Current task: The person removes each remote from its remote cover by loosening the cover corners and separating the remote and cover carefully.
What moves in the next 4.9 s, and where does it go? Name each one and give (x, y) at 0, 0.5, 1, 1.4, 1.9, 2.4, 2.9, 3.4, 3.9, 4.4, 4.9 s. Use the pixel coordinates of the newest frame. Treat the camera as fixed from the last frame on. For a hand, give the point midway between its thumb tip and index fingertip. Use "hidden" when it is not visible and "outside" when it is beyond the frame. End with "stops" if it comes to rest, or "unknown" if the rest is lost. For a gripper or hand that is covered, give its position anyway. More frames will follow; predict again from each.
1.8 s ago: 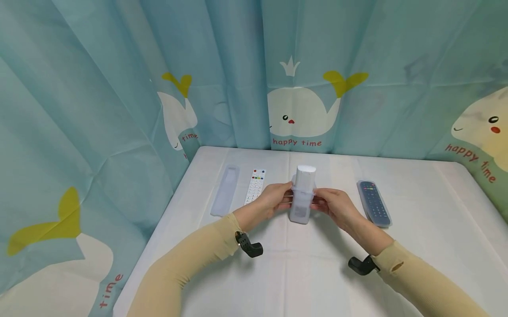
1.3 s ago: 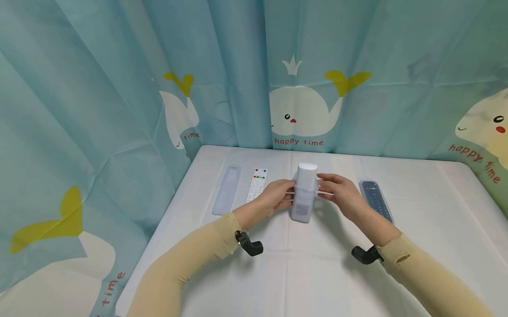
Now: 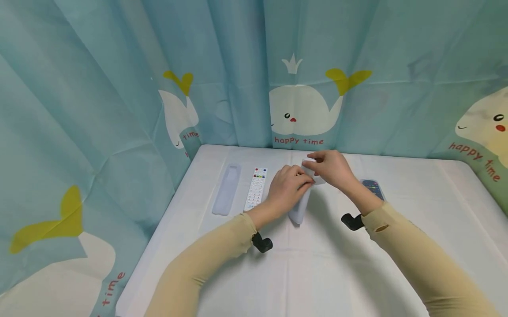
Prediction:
left hand: (313, 184) (313, 198) (304, 191) (290, 182) (292, 181) (291, 192) (311, 189) (315, 188) (311, 192) (293, 199) (300, 202)

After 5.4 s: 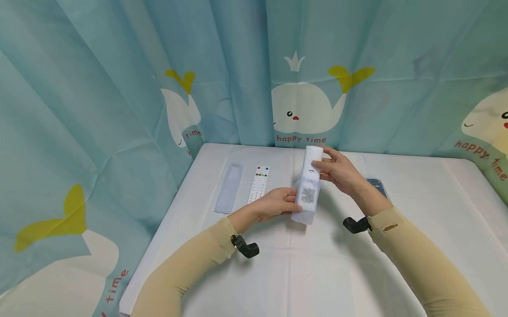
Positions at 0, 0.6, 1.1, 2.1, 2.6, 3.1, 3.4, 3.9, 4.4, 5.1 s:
left hand: (303, 202) (302, 203) (302, 202) (301, 206) (298, 203) (299, 196) (302, 191) (305, 194) (305, 196) (306, 199)

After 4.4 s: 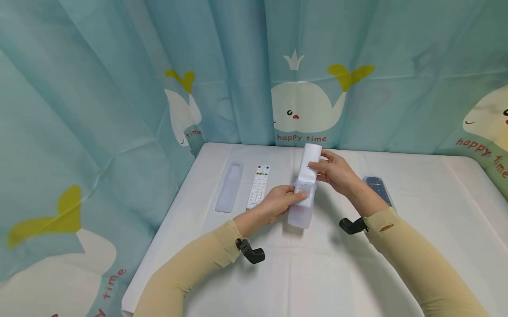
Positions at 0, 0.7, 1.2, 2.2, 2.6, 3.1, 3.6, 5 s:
translucent silicone remote cover: (302, 205) (303, 206) (304, 207) (305, 213) (302, 212) (304, 212) (304, 213) (303, 216)

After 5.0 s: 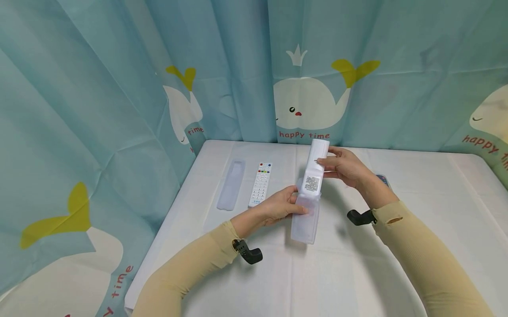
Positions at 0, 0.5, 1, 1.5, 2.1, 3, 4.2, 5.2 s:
white remote control: (316, 167) (317, 166) (334, 156) (339, 156) (336, 159) (330, 164) (316, 195) (317, 197)
translucent silicone remote cover: (306, 215) (306, 216) (303, 215) (302, 211) (296, 211) (289, 201) (289, 193) (289, 193)
left hand: (308, 202) (308, 202) (305, 205) (304, 201) (296, 197) (286, 188) (288, 179) (287, 181)
right hand: (320, 153) (323, 151) (341, 144) (346, 144) (340, 150) (333, 163) (323, 198) (324, 200)

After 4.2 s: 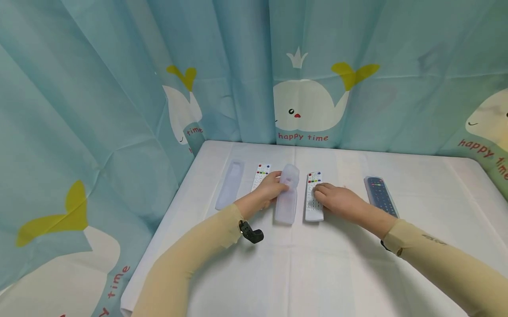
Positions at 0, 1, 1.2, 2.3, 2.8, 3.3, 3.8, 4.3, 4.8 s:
left hand: (287, 180) (286, 183) (286, 183) (301, 185) (327, 196) (357, 209) (365, 207) (373, 200) (377, 201)
right hand: (321, 200) (322, 201) (323, 202) (339, 195) (358, 187) (372, 185) (386, 185) (394, 192) (394, 196)

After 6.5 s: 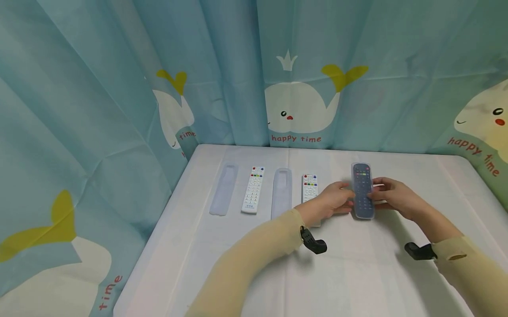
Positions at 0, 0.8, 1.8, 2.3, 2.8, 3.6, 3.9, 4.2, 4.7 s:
black remote in translucent cover: (363, 191) (354, 182) (355, 185) (357, 198) (357, 208) (351, 198) (351, 194) stops
left hand: (354, 190) (350, 180) (344, 183) (352, 198) (352, 204) (348, 193) (349, 190) (350, 188) (351, 184)
right hand: (370, 189) (360, 184) (358, 188) (362, 194) (361, 197) (358, 190) stops

